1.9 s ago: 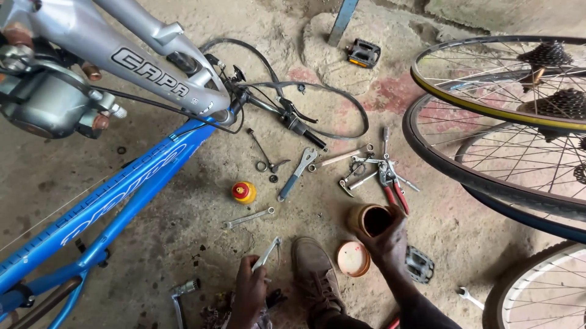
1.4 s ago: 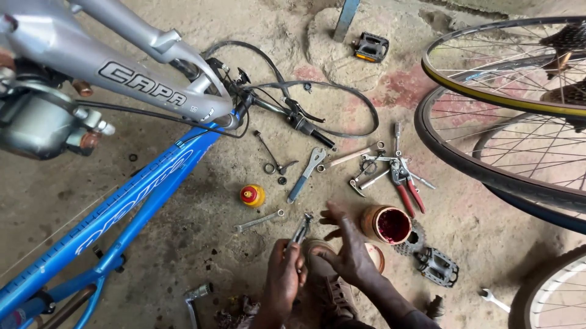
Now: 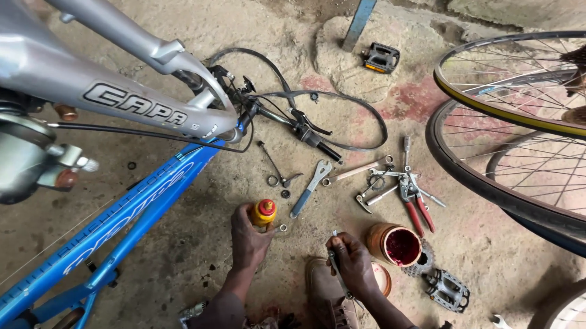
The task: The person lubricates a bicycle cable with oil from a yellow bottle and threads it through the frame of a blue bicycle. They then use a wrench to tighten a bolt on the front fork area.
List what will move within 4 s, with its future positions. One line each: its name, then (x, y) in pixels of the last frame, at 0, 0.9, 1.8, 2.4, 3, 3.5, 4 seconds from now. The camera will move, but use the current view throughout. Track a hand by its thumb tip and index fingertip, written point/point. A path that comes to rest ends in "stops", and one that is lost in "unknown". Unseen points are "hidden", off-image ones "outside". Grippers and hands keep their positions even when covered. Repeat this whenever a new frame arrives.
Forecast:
open jar of red grease: (395, 245) (395, 245) (395, 245) (395, 245) (395, 245) (405, 241) (423, 240)
yellow oil bottle with red cap: (264, 213) (369, 221) (381, 220) (389, 201) (392, 203) (398, 212) (398, 212)
folding hex key set: (336, 260) hidden hidden hidden (328, 290) (317, 290) (303, 272)
left hand: (270, 228)/(253, 205) (362, 239)/(362, 205) (366, 233)/(363, 208) (360, 223)/(369, 230) (326, 235)/(341, 245) (314, 239)/(329, 247) (283, 237)/(314, 240)
right hand: (334, 240)/(329, 250) (341, 258)/(330, 271) (364, 245)/(360, 247) (369, 220)/(358, 221) (385, 212)/(405, 194) (397, 243)/(424, 218) (377, 257)/(400, 237)

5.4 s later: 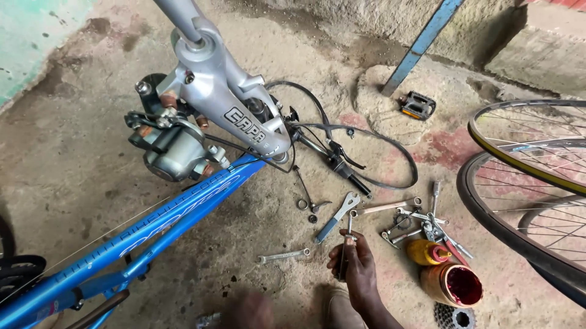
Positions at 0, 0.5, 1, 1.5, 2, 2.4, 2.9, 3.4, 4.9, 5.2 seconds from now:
folding hex key set: (345, 256) (326, 236) (343, 182) (317, 206) (319, 223) (322, 240) (308, 245) (316, 241) (308, 258) (305, 264)
black quick-release skewer: (305, 189) (305, 189) (305, 189) (302, 191) (303, 210) (309, 220) stops
right hand: (350, 239)/(340, 231) (331, 215)/(325, 212) (331, 180)/(334, 180) (310, 211)/(314, 198) (320, 230)/(328, 225) (326, 225)/(320, 219) (314, 228)/(310, 217) (323, 226)/(315, 212) (315, 230)/(310, 226) (309, 232)/(309, 229)

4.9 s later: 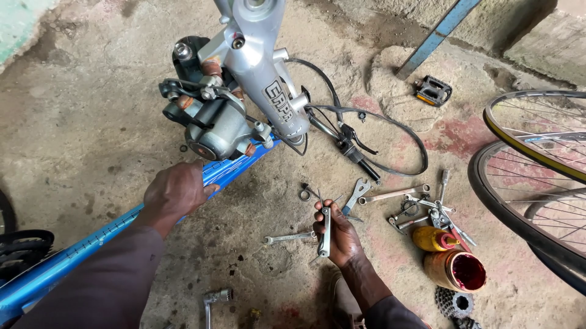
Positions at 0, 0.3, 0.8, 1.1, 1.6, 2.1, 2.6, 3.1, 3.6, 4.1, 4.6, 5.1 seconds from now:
folding hex key set: (325, 232) (322, 237) (322, 241) (321, 243) (322, 248) (310, 240) (311, 248) (309, 249) (316, 254) (319, 246) (316, 241) (333, 190)
blue bicycle frame with silver fork: (197, 183) (197, 180) (198, 181) (198, 180) (211, 183) (211, 183) (211, 183) (211, 183) (211, 183) (211, 183) (211, 183) (209, 176)
left hand: (214, 186)/(197, 165) (214, 186)/(197, 165) (214, 186)/(198, 168) (216, 185)/(198, 170) (305, 223)/(303, 208) (306, 225)/(308, 221) (306, 255)/(313, 246) (296, 218)/(294, 219) (306, 225)/(305, 224) (302, 235)/(310, 247) (305, 248)/(306, 245) (225, 183)/(200, 183)
right hand: (333, 205)/(328, 201) (328, 207)/(328, 203) (320, 213)/(322, 207) (322, 208)/(323, 211) (337, 200)/(310, 210) (313, 220)/(299, 224) (313, 230)/(298, 231) (307, 239)/(295, 242) (305, 237)/(299, 244) (330, 215)/(315, 225) (337, 215)/(315, 232) (345, 169)/(335, 170)

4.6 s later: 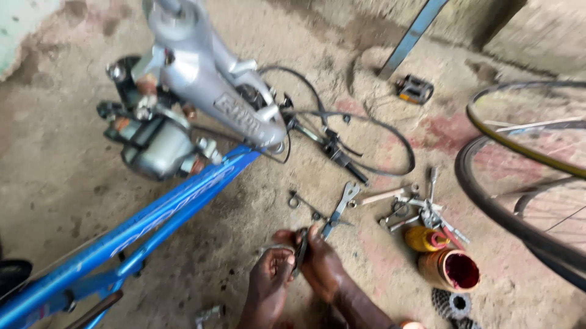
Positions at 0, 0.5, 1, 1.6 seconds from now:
folding hex key set: (300, 250) (318, 196) (312, 182) (312, 181)
blue bicycle frame with silver fork: (179, 208) (185, 193) (189, 197) (190, 198)
left hand: (290, 258)/(292, 255) (204, 199)/(179, 200) (203, 201)/(181, 206) (192, 200)/(184, 193)
right hand: (319, 222)/(298, 241) (328, 174)/(319, 175) (320, 162)/(314, 169) (322, 160)/(313, 168)

